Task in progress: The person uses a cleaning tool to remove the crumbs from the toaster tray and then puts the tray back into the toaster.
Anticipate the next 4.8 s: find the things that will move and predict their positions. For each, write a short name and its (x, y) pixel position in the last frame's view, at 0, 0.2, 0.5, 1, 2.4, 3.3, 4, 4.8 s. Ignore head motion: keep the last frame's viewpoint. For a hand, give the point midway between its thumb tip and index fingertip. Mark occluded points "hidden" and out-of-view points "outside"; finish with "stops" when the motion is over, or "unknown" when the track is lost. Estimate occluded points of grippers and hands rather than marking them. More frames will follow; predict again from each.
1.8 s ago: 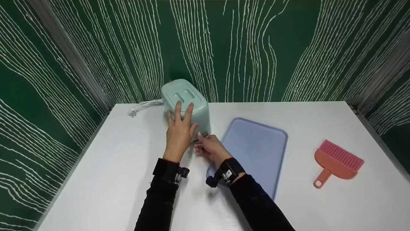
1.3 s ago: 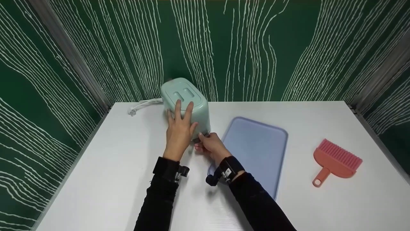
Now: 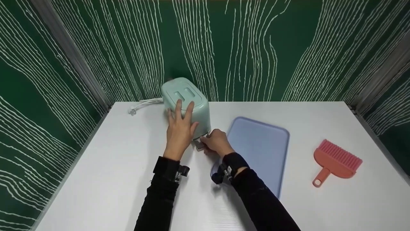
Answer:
metal toaster crumb tray: (200, 144) (200, 144) (201, 144) (203, 145) (205, 145) (208, 147) (210, 149) (211, 150)
blue plastic tray: (251, 158) (252, 158) (252, 158) (251, 158) (253, 158) (258, 158) (262, 158) (265, 159)
right hand: (212, 140) (212, 141) (213, 143) (214, 146) (218, 149) (223, 154) (226, 157) (229, 158)

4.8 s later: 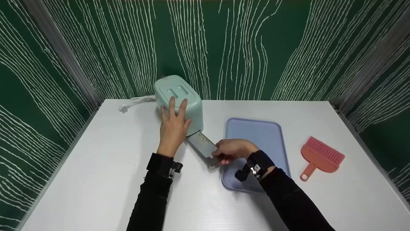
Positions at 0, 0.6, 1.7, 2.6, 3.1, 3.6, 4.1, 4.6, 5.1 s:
metal toaster crumb tray: (204, 146) (205, 147) (212, 146) (222, 141) (225, 140) (228, 138) (232, 135) (234, 132) (238, 129)
left hand: (197, 109) (197, 109) (196, 109) (197, 109) (197, 109) (199, 109) (205, 110) (220, 114) (233, 126)
right hand: (221, 155) (223, 155) (229, 155) (238, 150) (240, 148) (241, 148) (244, 145) (247, 142) (249, 139)

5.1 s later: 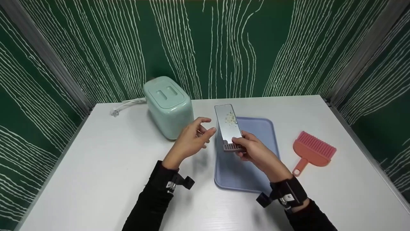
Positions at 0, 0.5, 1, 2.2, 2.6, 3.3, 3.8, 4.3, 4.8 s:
metal toaster crumb tray: (228, 128) (230, 125) (231, 125) (228, 128) (228, 128) (229, 129) (231, 131) (233, 133) (234, 135)
left hand: (222, 125) (229, 128) (234, 133) (238, 133) (238, 133) (238, 134) (239, 135) (241, 138) (241, 140)
right hand: (239, 137) (240, 134) (240, 134) (233, 137) (234, 136) (230, 138) (232, 142) (243, 145) (270, 136)

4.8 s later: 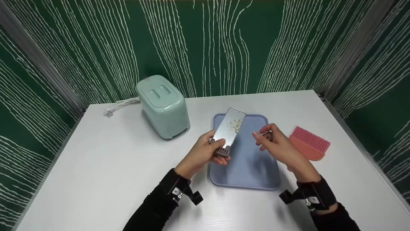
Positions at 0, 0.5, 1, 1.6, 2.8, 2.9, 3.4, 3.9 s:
pink hand brush: (309, 145) (309, 145) (309, 145) (307, 143) (303, 134) (302, 134) (299, 133) (299, 127)
right hand: (264, 132) (298, 135) (305, 156) (309, 158) (314, 148) (315, 148) (316, 143) (314, 138)

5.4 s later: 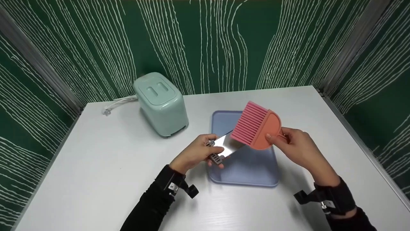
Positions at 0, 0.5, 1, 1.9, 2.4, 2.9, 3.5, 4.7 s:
metal toaster crumb tray: (229, 144) (225, 147) (226, 144) (224, 139) (224, 139) (225, 138) (225, 139) (219, 148)
pink hand brush: (259, 127) (248, 132) (252, 131) (257, 131) (259, 130) (261, 131) (263, 130) (244, 132)
left hand: (234, 147) (234, 144) (233, 144) (229, 140) (227, 139) (227, 140) (226, 141) (232, 147)
right hand: (278, 138) (269, 144) (274, 143) (278, 141) (281, 142) (283, 143) (284, 142) (267, 145)

